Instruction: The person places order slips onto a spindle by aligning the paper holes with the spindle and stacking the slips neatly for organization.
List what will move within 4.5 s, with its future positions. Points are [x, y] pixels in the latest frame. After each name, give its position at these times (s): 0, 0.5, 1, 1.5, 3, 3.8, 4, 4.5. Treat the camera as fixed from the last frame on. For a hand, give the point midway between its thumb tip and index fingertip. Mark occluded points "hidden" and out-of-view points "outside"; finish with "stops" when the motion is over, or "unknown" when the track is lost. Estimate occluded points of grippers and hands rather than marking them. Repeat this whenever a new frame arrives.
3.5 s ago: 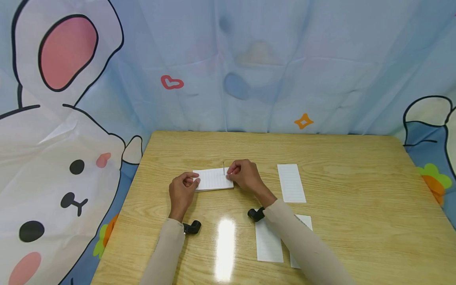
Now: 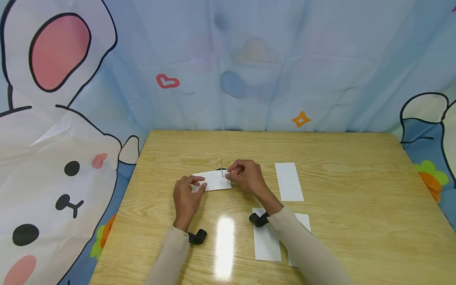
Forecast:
left hand: [219, 181] [227, 186] [233, 192] [239, 200] [261, 227] [271, 239] stops
right hand: [240, 173] [242, 177] [246, 183] [252, 190] [270, 206] [272, 212] stops

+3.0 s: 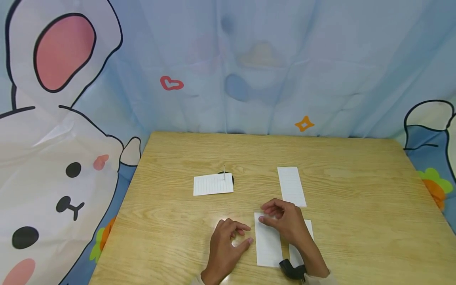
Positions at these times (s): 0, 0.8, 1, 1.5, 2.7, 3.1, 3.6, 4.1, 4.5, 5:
white lined order slip: [268, 239] [268, 239] [269, 239] [269, 239] [273, 244] [275, 246] [271, 241] [265, 233] [260, 230] [254, 226]
left hand: [263, 232] [273, 245] [274, 246] [273, 247] [273, 248] [272, 246] [272, 243] [268, 236] [261, 228] [254, 223]
right hand: [272, 211] [274, 217] [275, 217] [275, 218] [282, 220] [288, 222] [288, 218] [288, 218] [287, 219] [283, 219]

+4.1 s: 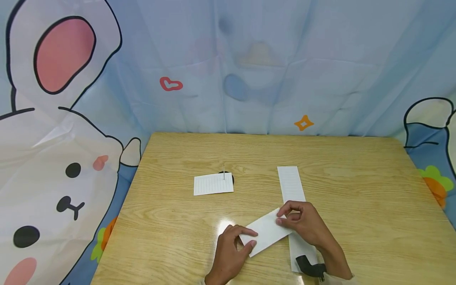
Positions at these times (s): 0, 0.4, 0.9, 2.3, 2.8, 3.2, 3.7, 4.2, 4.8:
white lined order slip: [265, 232] [260, 229] [254, 225] [245, 214] [241, 210] [237, 206] [232, 202] [228, 195] [225, 191]
left hand: [268, 235] [261, 228] [254, 222] [243, 209] [238, 206] [235, 203] [231, 199] [226, 193] [222, 189]
right hand: [288, 217] [287, 218] [283, 218] [274, 208] [270, 204] [267, 201] [262, 196] [258, 190] [254, 185]

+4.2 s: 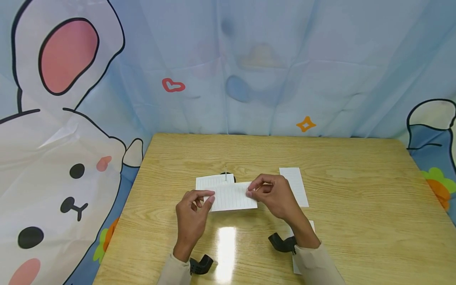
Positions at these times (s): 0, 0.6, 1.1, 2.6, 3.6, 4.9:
white lined order slip: [230, 196] [227, 192] [224, 189] [216, 178] [214, 170] [213, 165]
left hand: [228, 194] [224, 190] [222, 187] [215, 179] [213, 170] [212, 163]
right hand: [260, 192] [256, 186] [254, 183] [248, 174] [245, 167] [243, 162]

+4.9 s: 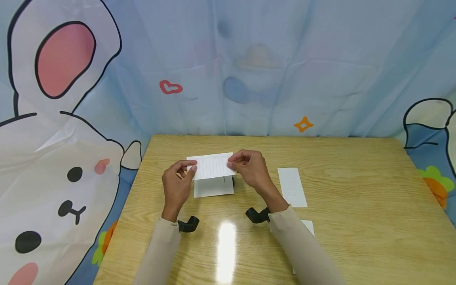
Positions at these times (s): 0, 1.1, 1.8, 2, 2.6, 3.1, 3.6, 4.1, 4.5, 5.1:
white lined order slip: [211, 166] [212, 167] [212, 169] [212, 170] [213, 174] [213, 178] [214, 184] stops
left hand: [211, 164] [211, 165] [211, 167] [211, 167] [212, 172] [213, 176] [215, 182] stops
right hand: [241, 163] [241, 165] [240, 165] [240, 166] [241, 170] [241, 175] [242, 180] [242, 182] stops

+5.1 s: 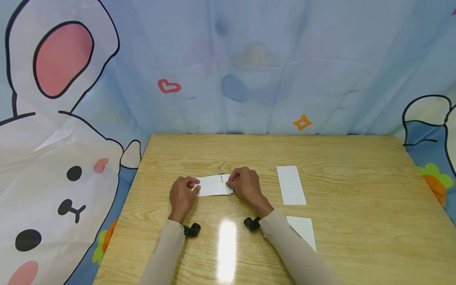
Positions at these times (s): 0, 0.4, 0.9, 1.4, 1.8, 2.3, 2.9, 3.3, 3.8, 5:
white lined order slip: [304, 230] [304, 230] [304, 230] [304, 230] [304, 230] [304, 230] [304, 230] [304, 230] [304, 230] [302, 245]
left hand: [214, 184] [214, 183] [223, 183] [233, 187] [241, 192] [252, 200] [266, 211] [275, 219] [285, 229] [298, 249]
right hand: [241, 182] [241, 181] [244, 177] [253, 178] [263, 183] [276, 192] [290, 200] [297, 205] [302, 214] [306, 220]

